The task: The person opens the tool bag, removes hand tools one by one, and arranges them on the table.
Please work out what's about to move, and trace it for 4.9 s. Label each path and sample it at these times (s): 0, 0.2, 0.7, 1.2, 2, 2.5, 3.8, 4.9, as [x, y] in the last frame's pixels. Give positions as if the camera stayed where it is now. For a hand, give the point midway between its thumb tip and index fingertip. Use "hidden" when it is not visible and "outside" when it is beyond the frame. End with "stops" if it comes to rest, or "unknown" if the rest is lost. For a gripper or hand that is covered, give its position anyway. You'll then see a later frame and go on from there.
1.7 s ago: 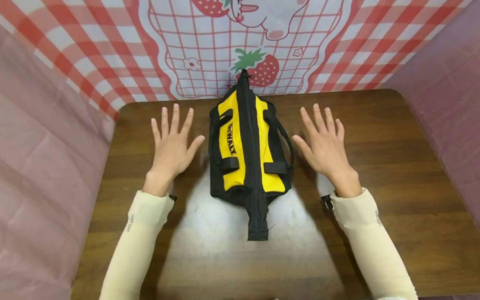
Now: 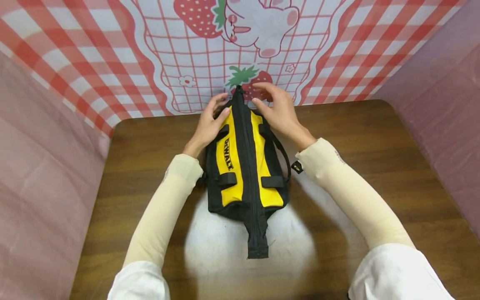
right hand: [257, 94] [254, 93] [248, 89] [247, 86] [248, 87] [245, 94] [252, 121] [258, 148]

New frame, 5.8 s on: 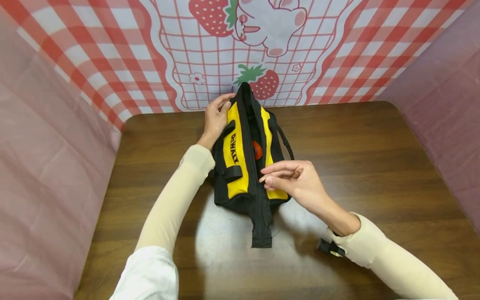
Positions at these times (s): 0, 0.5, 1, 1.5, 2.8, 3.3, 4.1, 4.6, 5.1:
left hand: [237, 99] [236, 98] [237, 98] [237, 98] [252, 127] [245, 134] [226, 142] [222, 144] [220, 145]
right hand: [268, 176] [268, 189] [270, 199] [269, 203] [270, 131] [277, 135] [294, 144] [297, 147] [297, 147]

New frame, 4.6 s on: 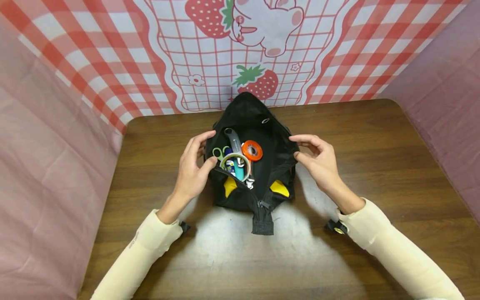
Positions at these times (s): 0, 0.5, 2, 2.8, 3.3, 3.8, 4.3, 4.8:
left hand: [220, 145] [219, 146] [221, 147] [222, 146] [227, 147] [231, 149] [229, 154] [228, 155]
right hand: [296, 147] [296, 147] [299, 123] [263, 118] [252, 125] [249, 128] [249, 133] [250, 140]

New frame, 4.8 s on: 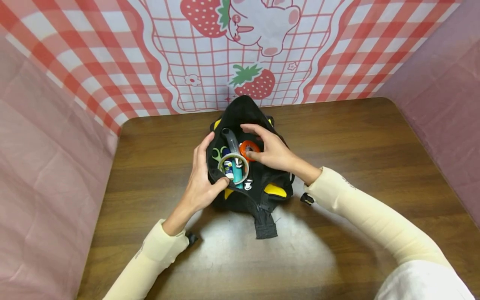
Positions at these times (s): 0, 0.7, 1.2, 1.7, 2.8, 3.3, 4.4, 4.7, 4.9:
orange tape spool: [250, 151] [250, 151] [249, 150] [248, 151] [248, 145] [248, 143] [278, 134] [291, 131] [301, 130]
right hand: [248, 140] [249, 146] [250, 147] [249, 147] [247, 142] [248, 142] [280, 131] [294, 128] [304, 127]

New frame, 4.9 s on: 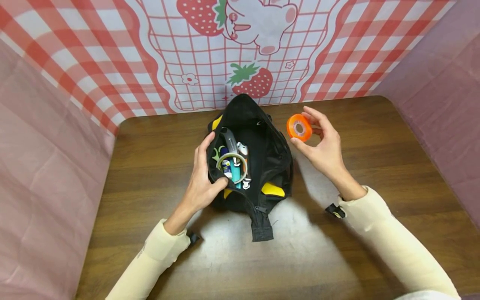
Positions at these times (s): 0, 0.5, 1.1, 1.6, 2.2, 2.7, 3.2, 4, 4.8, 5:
orange tape spool: [299, 128] [307, 133] [309, 138] [304, 145] [301, 149] stops
right hand: [302, 125] [310, 130] [311, 134] [305, 141] [302, 145] [301, 148] [301, 147] [309, 128] [297, 124] [291, 125]

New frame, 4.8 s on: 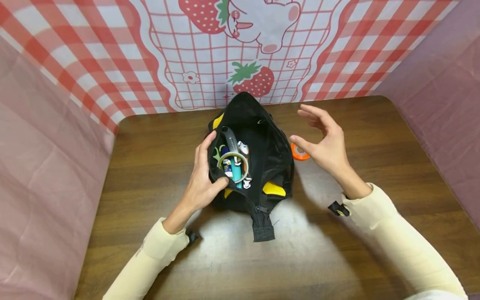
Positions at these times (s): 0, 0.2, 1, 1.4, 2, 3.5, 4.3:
right hand: [300, 123] [294, 124] [259, 129] [249, 135] [243, 146] [237, 165] [239, 163]

